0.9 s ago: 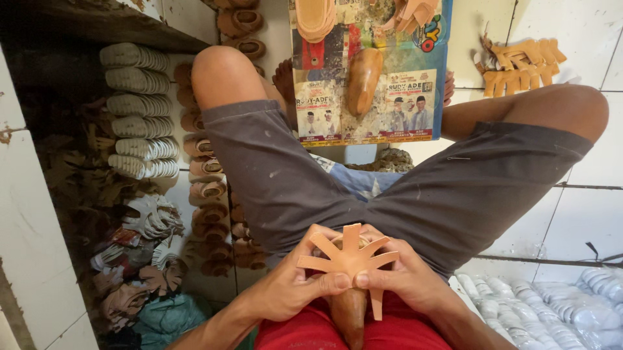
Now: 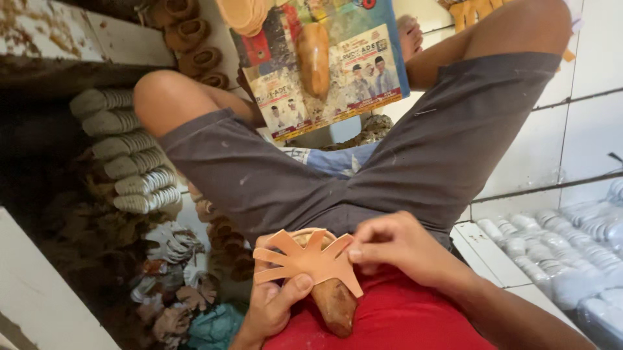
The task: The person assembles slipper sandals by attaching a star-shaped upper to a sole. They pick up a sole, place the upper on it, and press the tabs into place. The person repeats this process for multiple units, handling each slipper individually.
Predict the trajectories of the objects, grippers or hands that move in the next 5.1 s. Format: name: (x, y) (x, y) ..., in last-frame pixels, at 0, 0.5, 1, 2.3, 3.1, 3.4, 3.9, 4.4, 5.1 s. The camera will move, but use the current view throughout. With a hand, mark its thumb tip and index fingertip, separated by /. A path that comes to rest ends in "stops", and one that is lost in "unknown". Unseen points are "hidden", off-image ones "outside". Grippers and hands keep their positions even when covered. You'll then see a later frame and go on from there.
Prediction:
wooden shoe last with sole and tan star-shaped upper: (316, 275) (314, 278) (312, 280) (346, 268) (361, 251) (338, 231) (358, 248) (374, 259) (402, 295)
left hand: (305, 278)/(291, 242) (292, 279)/(285, 243) (291, 283)/(289, 245) (331, 279)/(344, 227) (331, 229)/(341, 232) (311, 223)/(324, 212) (326, 233)/(334, 232) (346, 238)/(352, 243) (357, 285)/(374, 248)
right hand: (354, 256)/(354, 260) (352, 251)/(349, 261) (348, 254)/(345, 262) (364, 264)/(348, 229) (375, 239)/(357, 205) (341, 226)/(326, 192) (377, 238)/(354, 207) (409, 247)/(386, 220) (425, 312)/(401, 282)

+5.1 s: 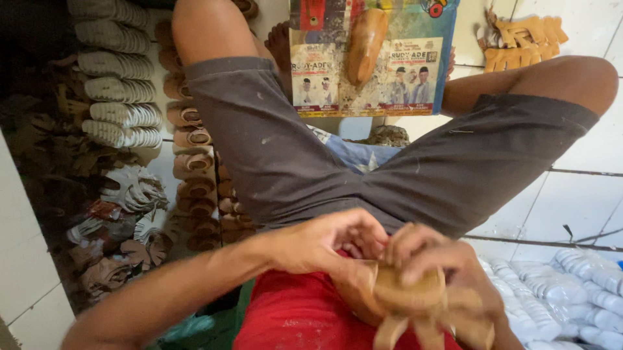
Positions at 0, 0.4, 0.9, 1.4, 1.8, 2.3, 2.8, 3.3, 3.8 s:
wooden shoe last with sole and tan star-shaped upper: (409, 297) (398, 284) (350, 249) (351, 258) (349, 262) (353, 267) (353, 280) (318, 251) (322, 273)
left hand: (363, 277)/(383, 246) (364, 277)/(389, 219) (350, 239)/(348, 211) (354, 253)/(350, 221) (347, 259)/(343, 224) (351, 271)/(349, 236) (352, 293)/(349, 257) (298, 241)/(297, 209) (310, 278)/(311, 236)
right hand: (435, 317)/(414, 283) (390, 279)/(383, 211) (378, 227)/(375, 196) (359, 210)/(369, 215) (371, 218)/(366, 205) (378, 237)/(373, 227) (386, 280)/(364, 252) (349, 218)/(343, 217) (354, 244)/(313, 195)

